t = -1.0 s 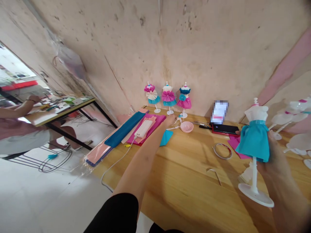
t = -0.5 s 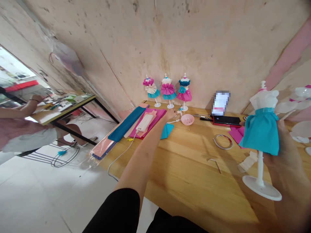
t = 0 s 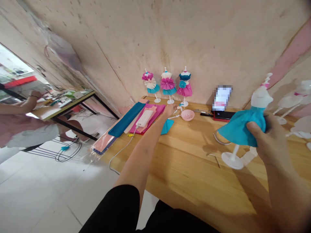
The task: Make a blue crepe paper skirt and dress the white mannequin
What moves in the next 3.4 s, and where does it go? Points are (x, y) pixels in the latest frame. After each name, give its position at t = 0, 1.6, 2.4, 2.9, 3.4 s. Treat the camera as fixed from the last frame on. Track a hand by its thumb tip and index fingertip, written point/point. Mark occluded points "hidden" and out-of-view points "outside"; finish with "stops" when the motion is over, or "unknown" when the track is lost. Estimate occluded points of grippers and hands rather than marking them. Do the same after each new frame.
white mannequin with blue crepe paper skirt: (248, 126) (222, 125) (219, 126) (217, 128) (214, 128)
right hand: (246, 122)/(251, 114) (213, 130)/(229, 121) unknown

